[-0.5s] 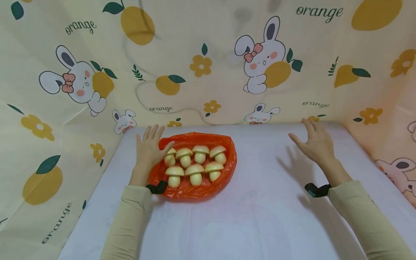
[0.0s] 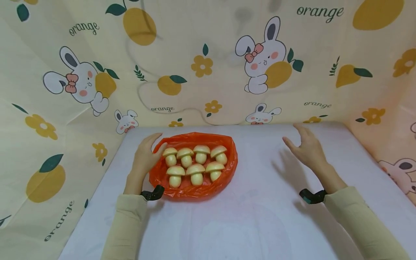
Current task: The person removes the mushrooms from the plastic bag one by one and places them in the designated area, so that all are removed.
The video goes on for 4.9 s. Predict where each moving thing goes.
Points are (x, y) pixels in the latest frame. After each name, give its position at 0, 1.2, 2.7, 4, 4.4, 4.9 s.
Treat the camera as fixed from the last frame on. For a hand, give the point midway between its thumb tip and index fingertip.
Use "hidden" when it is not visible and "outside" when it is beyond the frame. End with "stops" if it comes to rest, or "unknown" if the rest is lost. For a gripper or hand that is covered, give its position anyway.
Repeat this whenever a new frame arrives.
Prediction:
cream toy mushroom: (215, 170) (215, 170) (215, 170) (215, 166) (218, 163) (224, 161)
left hand: (168, 139) (157, 158) (158, 161) stops
right hand: (292, 131) (254, 149) (218, 165) (220, 162) (223, 158) (229, 156)

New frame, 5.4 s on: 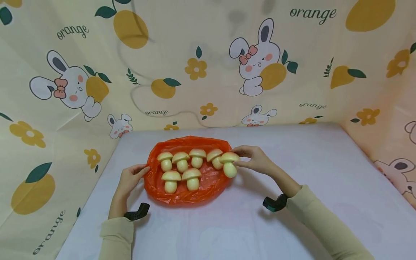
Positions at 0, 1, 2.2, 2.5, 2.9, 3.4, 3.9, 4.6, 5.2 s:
cream toy mushroom: (229, 164) (243, 159) (247, 155) (248, 155) (247, 154) (241, 155) stops
right hand: (235, 158) (249, 154) (253, 148) (253, 149) (251, 149) (252, 149) (256, 148) (253, 147) (241, 155)

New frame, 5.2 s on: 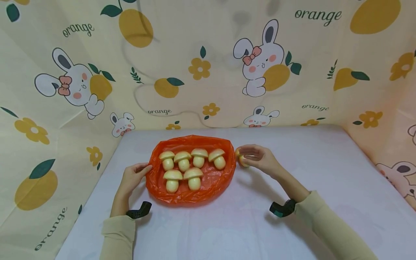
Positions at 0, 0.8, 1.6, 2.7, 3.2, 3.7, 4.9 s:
cream toy mushroom: (194, 178) (194, 178) (194, 178) (193, 178) (193, 178) (193, 179) (206, 165)
right hand: (244, 155) (228, 165) (212, 171) (199, 172) (197, 172) (197, 173) (210, 159)

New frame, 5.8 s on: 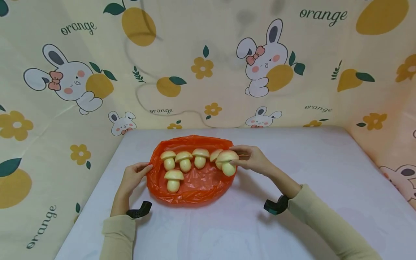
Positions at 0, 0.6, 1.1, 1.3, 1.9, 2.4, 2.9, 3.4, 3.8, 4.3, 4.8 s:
cream toy mushroom: (228, 162) (245, 154) (255, 151) (258, 150) (263, 149) (265, 152) (265, 151) (263, 150) (263, 152) (263, 156) (262, 158)
right hand: (234, 156) (250, 148) (260, 145) (263, 144) (269, 144) (270, 146) (269, 146) (267, 146) (268, 147) (269, 150) (270, 146)

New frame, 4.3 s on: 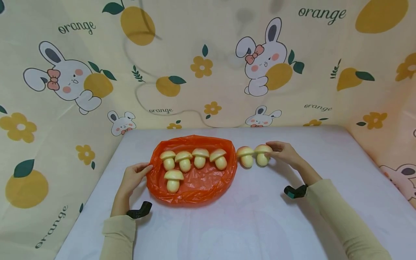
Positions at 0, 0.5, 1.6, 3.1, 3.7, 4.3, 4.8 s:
right hand: (269, 148) (270, 144) (248, 146) (249, 146) (234, 156) (211, 166) (196, 171)

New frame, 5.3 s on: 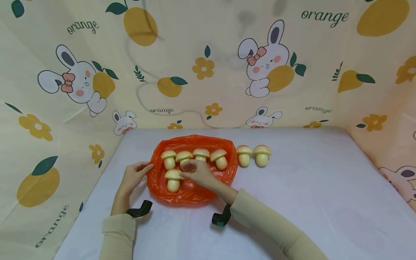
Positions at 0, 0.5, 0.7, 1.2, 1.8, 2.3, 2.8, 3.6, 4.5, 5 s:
cream toy mushroom: (174, 180) (173, 179) (174, 180) (175, 180) (174, 181) (180, 178) (186, 173) (197, 176) (217, 172) (231, 169)
right hand: (184, 171) (179, 173) (180, 174) (181, 175) (181, 176) (186, 173) (194, 168) (206, 170) (226, 167) (240, 165)

